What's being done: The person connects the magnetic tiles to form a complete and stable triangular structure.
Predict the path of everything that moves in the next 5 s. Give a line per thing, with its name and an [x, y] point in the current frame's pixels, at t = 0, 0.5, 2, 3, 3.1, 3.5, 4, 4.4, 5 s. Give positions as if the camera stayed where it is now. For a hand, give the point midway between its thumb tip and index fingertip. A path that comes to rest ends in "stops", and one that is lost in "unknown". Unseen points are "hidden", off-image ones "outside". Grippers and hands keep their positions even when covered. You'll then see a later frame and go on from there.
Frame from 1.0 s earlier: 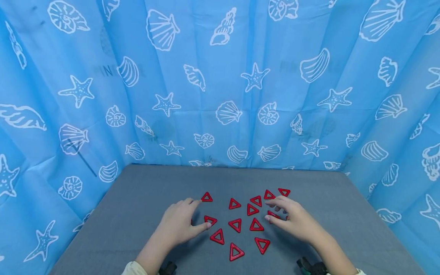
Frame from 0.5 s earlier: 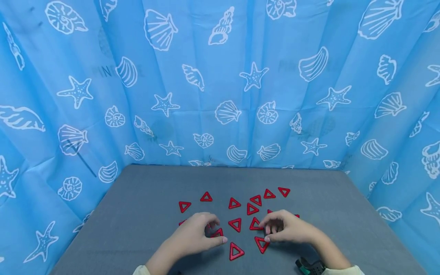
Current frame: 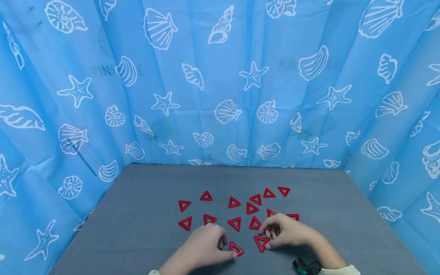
red and yellow triangular magnetic tile: [261, 243] [258, 243] [246, 245] [247, 241] [247, 240] [247, 240] [246, 239] [246, 239] [244, 243]
red and yellow triangular magnetic tile: hidden hidden hidden [218, 235] [218, 235] [218, 235] [221, 233] [225, 236] [231, 243]
left hand: [235, 253] [236, 257] [237, 255] [220, 238] [220, 239] [220, 239] [226, 235] [230, 237] [235, 242]
right hand: [268, 240] [266, 242] [251, 244] [251, 239] [251, 239] [251, 239] [249, 238] [249, 239] [247, 241]

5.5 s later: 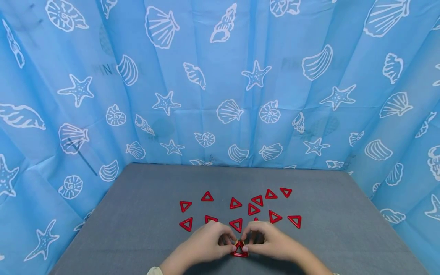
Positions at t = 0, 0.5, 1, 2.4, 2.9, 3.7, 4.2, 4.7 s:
red and yellow triangular magnetic tile: [243, 245] [242, 246] [241, 248] [242, 248] [240, 246] [236, 245] [235, 242] [234, 241]
red and yellow triangular magnetic tile: [256, 222] [256, 222] [256, 222] [256, 222] [256, 222] [256, 225] [257, 226] [247, 245]
left hand: [241, 248] [241, 250] [242, 252] [241, 255] [240, 253] [234, 254] [232, 251] [232, 250]
right hand: [247, 245] [245, 245] [244, 247] [245, 249] [246, 248] [260, 225] [260, 228] [252, 244]

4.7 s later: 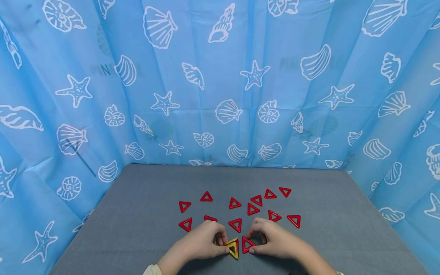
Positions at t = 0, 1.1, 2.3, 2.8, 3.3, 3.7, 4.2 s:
left hand: [232, 250] [233, 251] [235, 252] [222, 231] [215, 221] [217, 227] [215, 227]
right hand: [252, 244] [250, 244] [245, 246] [246, 240] [244, 226] stops

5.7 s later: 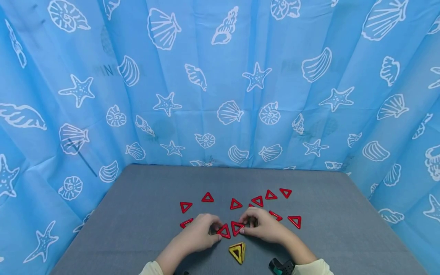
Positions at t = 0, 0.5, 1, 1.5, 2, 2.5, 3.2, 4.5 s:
red and yellow triangular magnetic tile: [186, 223] [186, 223] [187, 224] [187, 225] [187, 226] [188, 226] [191, 226] [199, 225]
left hand: [228, 235] [229, 233] [203, 221] [187, 224] [188, 226] [187, 228] [190, 226] [199, 227]

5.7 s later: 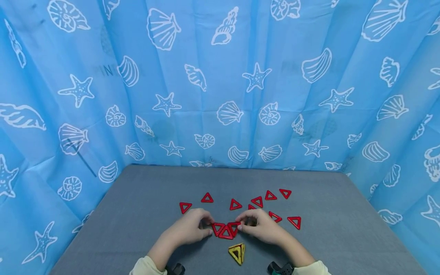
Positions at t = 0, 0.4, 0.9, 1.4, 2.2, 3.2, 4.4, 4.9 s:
left hand: [218, 230] [218, 229] [221, 227] [226, 225] [229, 227] [234, 229] [232, 229] [229, 234]
right hand: [241, 225] [241, 225] [242, 223] [240, 222] [239, 224] [243, 219] [257, 212] [256, 213]

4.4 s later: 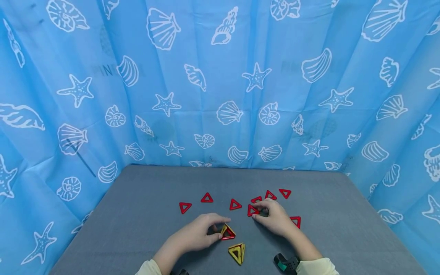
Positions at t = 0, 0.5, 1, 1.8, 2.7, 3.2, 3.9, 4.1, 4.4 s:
red and yellow triangular magnetic tile: [252, 211] [252, 212] [251, 213] [248, 218] [235, 229] [232, 230] stops
left hand: [232, 229] [229, 234] [225, 234] stops
right hand: [256, 212] [256, 213] [256, 214] [253, 218] [240, 228] [237, 228] [237, 226] [240, 224] [246, 218]

